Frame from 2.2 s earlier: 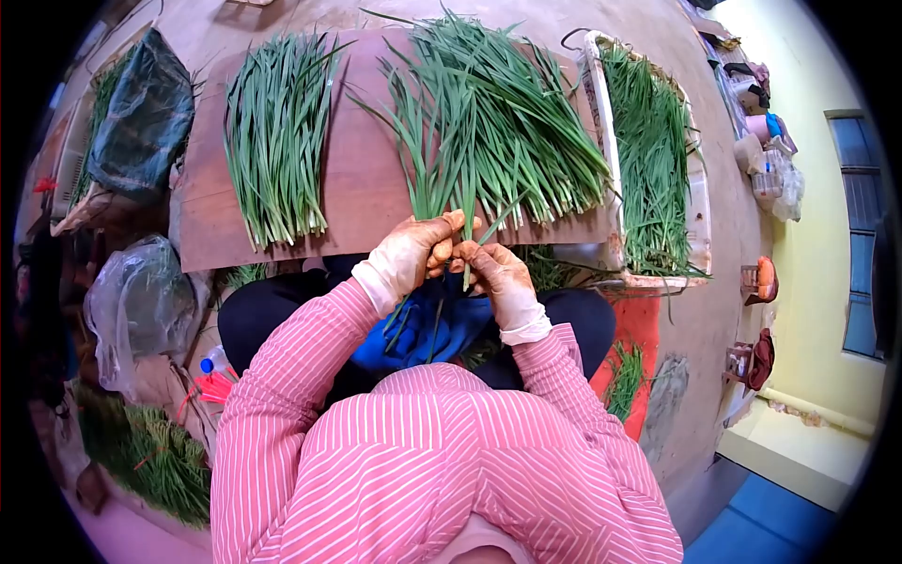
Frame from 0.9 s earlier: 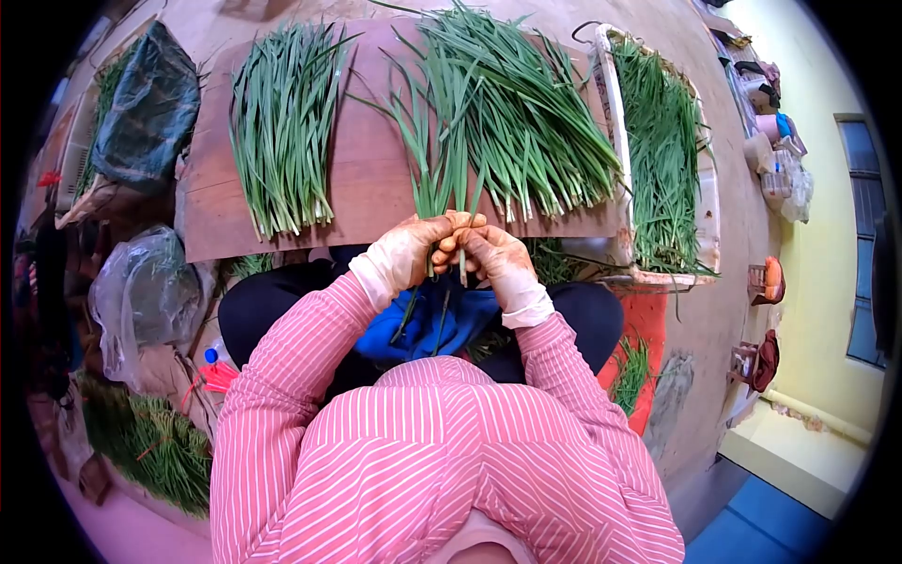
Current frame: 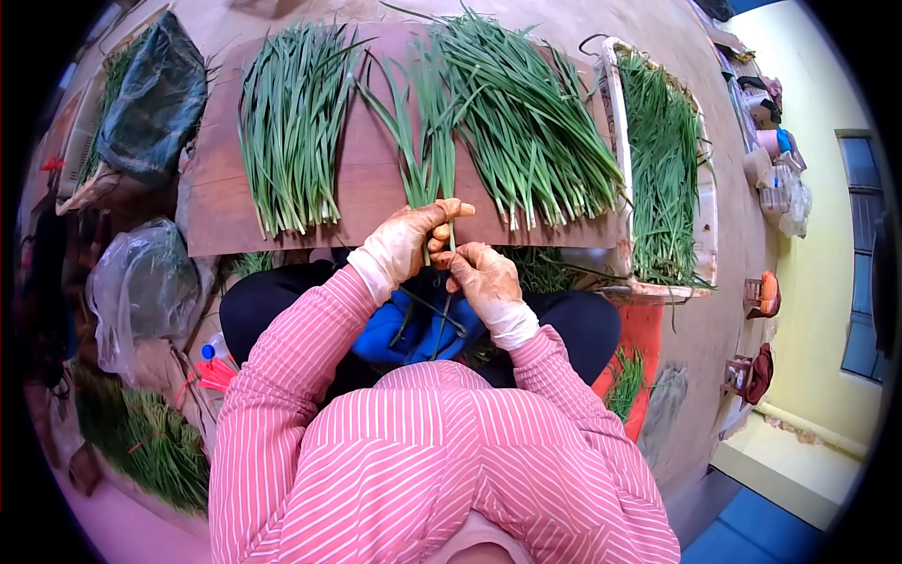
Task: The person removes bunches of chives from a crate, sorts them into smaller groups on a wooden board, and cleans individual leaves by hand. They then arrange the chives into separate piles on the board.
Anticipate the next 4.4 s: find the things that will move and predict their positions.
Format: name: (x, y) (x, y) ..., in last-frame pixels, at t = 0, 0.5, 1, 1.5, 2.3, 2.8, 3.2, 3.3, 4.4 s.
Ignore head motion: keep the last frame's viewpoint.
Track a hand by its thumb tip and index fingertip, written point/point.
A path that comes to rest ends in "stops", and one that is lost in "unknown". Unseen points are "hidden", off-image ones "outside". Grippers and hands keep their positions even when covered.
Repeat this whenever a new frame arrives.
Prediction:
bunch of green chives: (427, 149) (424, 147) (428, 153) (404, 139) (426, 150) (429, 154) (434, 151) (435, 153) (402, 133)
left hand: (453, 201)/(471, 209) (447, 195)/(469, 205) (451, 210)/(466, 216) (436, 193)/(447, 202) (456, 204)/(472, 211) (456, 213)/(464, 225) (456, 202)/(475, 220) (459, 201)/(478, 219) (440, 179)/(456, 187)
right hand: (444, 258)/(446, 259) (456, 241)/(444, 259) (466, 249)/(452, 271) (489, 224)/(500, 213) (462, 247)/(464, 265) (439, 266)/(461, 278) (459, 240)/(464, 244) (462, 235)/(462, 244) (467, 292)/(466, 288)

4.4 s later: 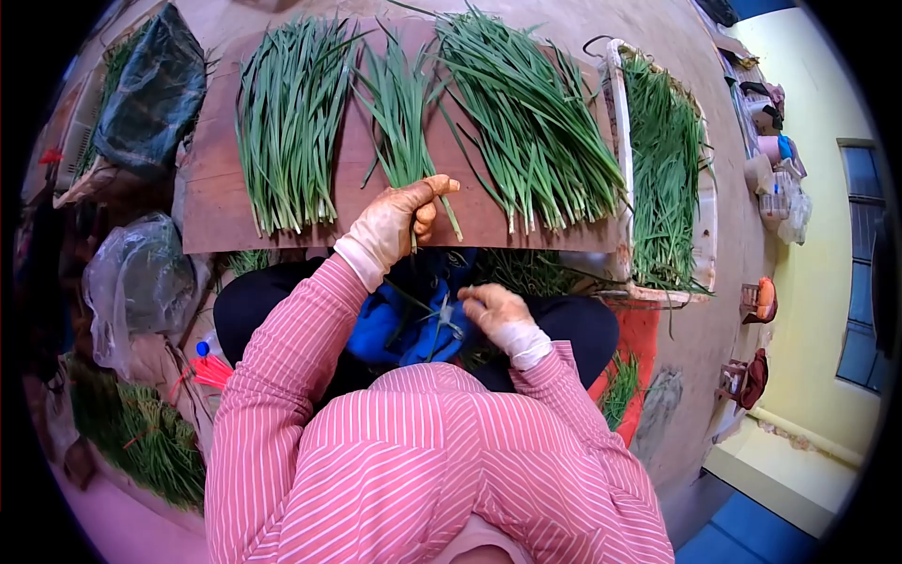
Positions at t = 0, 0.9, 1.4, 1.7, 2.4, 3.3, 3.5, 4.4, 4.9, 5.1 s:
bunch of green chives: (402, 133) (414, 141) (431, 152) (426, 149) (397, 129) (432, 145) (425, 145) (435, 154) (412, 141) (416, 140)
left hand: (440, 181)/(456, 188) (452, 198)/(458, 212) (458, 210)/(467, 226) (452, 207)/(460, 225) (429, 179)/(447, 183) (459, 201)/(473, 214) (455, 198)/(469, 211) (459, 212)/(475, 224) (440, 193)/(457, 197) (440, 196)/(455, 201)
right hand: (464, 295)/(463, 290) (474, 241)/(451, 282) (452, 253)/(455, 265) (480, 231)/(485, 257) (511, 225)/(525, 230) (463, 272)/(463, 288) (477, 259)/(466, 291) (463, 236)/(457, 250) (495, 233)/(505, 232) (504, 220)/(521, 226)

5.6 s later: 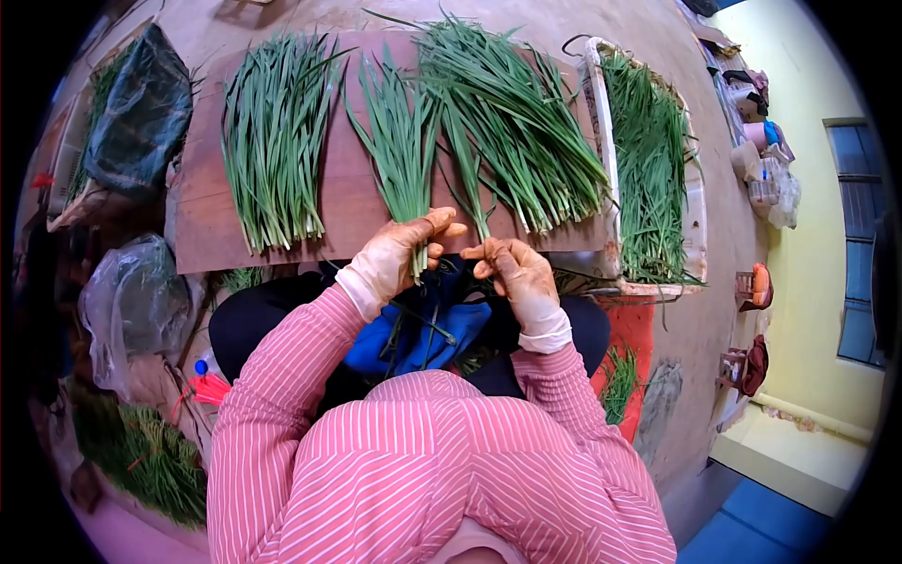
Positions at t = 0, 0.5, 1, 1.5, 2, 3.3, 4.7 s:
bunch of green chives: (403, 158) (410, 160) (413, 170) (405, 167) (395, 163) (407, 157) (486, 131)
left hand: (436, 211)/(451, 215) (447, 228)/(456, 227) (445, 238)/(455, 239) (440, 232)/(446, 235) (432, 222)/(440, 230) (437, 214)/(456, 217) (441, 217)/(435, 126)
right hand: (493, 244)/(478, 255) (457, 255)/(456, 254) (460, 251)/(452, 259) (449, 267)/(442, 280) (431, 274)/(429, 285) (450, 259)/(447, 275) (423, 197)/(420, 168)

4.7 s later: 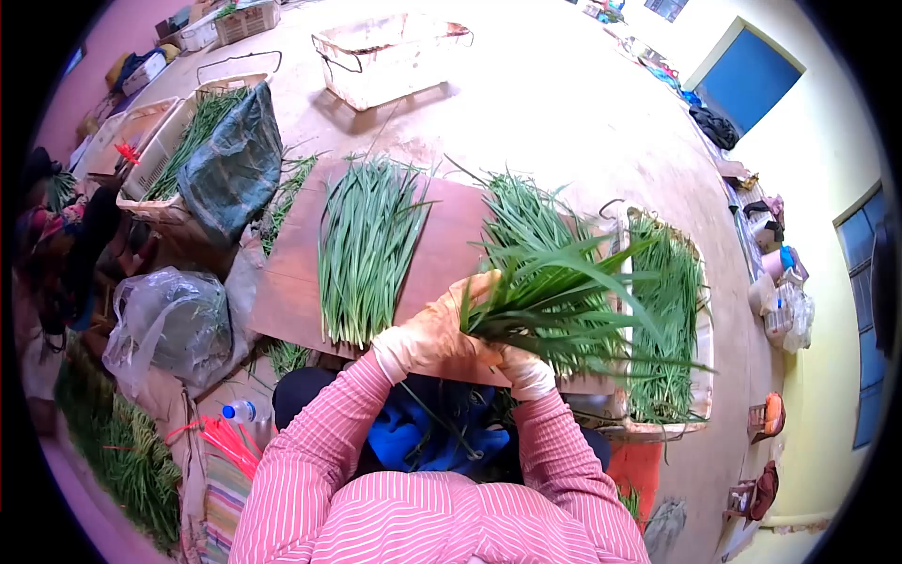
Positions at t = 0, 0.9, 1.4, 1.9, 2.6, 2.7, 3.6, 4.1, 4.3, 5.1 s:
bunch of green chives: (533, 293) (454, 302) (471, 306) (427, 290) (336, 255) hidden hidden hidden hidden hidden
small bunch of green chives: hidden hidden hidden hidden hidden hidden hidden (468, 346) (455, 311) (464, 307)
left hand: (493, 352)/(499, 285) (469, 279)/(482, 287) (486, 290)/(497, 302) (463, 332)/(443, 330) (338, 249)/(304, 241) (341, 250)/(304, 231) (436, 280)/(436, 273) (486, 363)/(493, 376) (473, 326)/(485, 334) (483, 335)/(493, 339)
right hand: (477, 335)/(479, 313) (460, 398)/(435, 412) (456, 379)/(437, 382) (433, 398)/(448, 385) (411, 359)/(433, 320) (413, 358)/(437, 318) (555, 364)/(556, 369) (495, 396)/(486, 401) (477, 439)/(484, 437) (548, 362)/(560, 360)

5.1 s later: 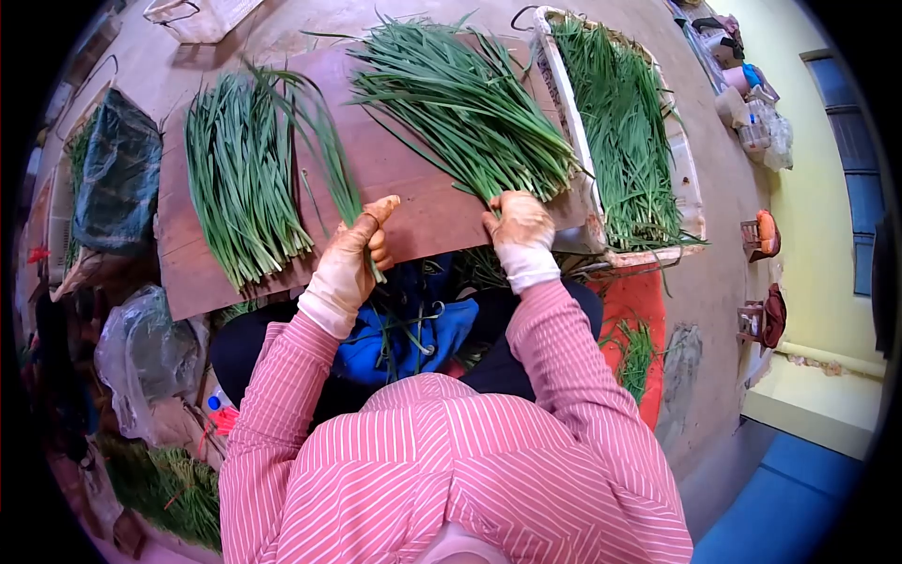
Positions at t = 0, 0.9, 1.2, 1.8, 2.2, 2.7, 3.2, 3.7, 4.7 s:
small bunch of green chives: (340, 183) (357, 192) (351, 200) (304, 177) (351, 190) (360, 190) (346, 198) (374, 193) (369, 197)
left hand: (373, 207)/(395, 206) (378, 216)/(405, 229) (383, 245)/(394, 256) (339, 203)/(355, 207) (379, 227)/(399, 234) (390, 231)/(402, 242) (375, 225)/(391, 232) (401, 232)/(424, 247) (401, 239)/(421, 249)
right hand: (483, 208)/(498, 202) (434, 264)/(430, 253) (396, 290)/(394, 273) (387, 252)/(409, 246) (389, 280)/(405, 275) (393, 272)/(395, 293) (448, 236)/(466, 245) (402, 287)/(419, 291) (402, 350)/(406, 336)

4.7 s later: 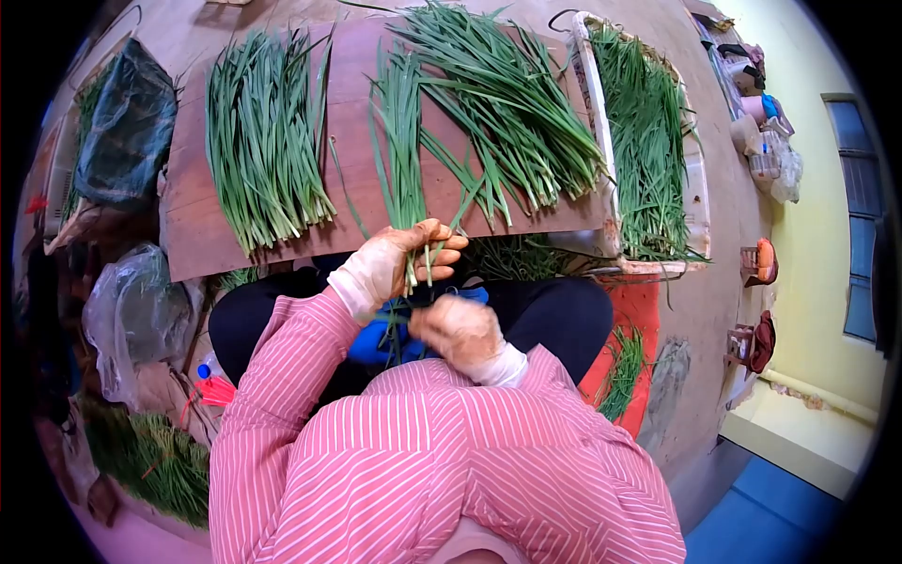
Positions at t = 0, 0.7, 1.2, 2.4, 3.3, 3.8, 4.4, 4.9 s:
small bunch of green chives: (403, 172) (358, 145) (378, 149) (388, 170) (382, 171) (394, 182) (395, 89) (418, 153)
left hand: (431, 218)/(449, 231) (390, 176)/(423, 171) (410, 188)/(430, 193) (416, 211)/(431, 220) (416, 212)/(436, 214) (417, 211)/(445, 209) (429, 171)/(435, 148) (410, 175)/(414, 182)
right hand: (418, 332)/(423, 318) (483, 216)/(501, 218) (481, 216)/(501, 228) (439, 253)/(441, 271) (483, 258)/(473, 295) (397, 300)/(404, 314) (386, 198)/(384, 181) (404, 217)/(390, 235)

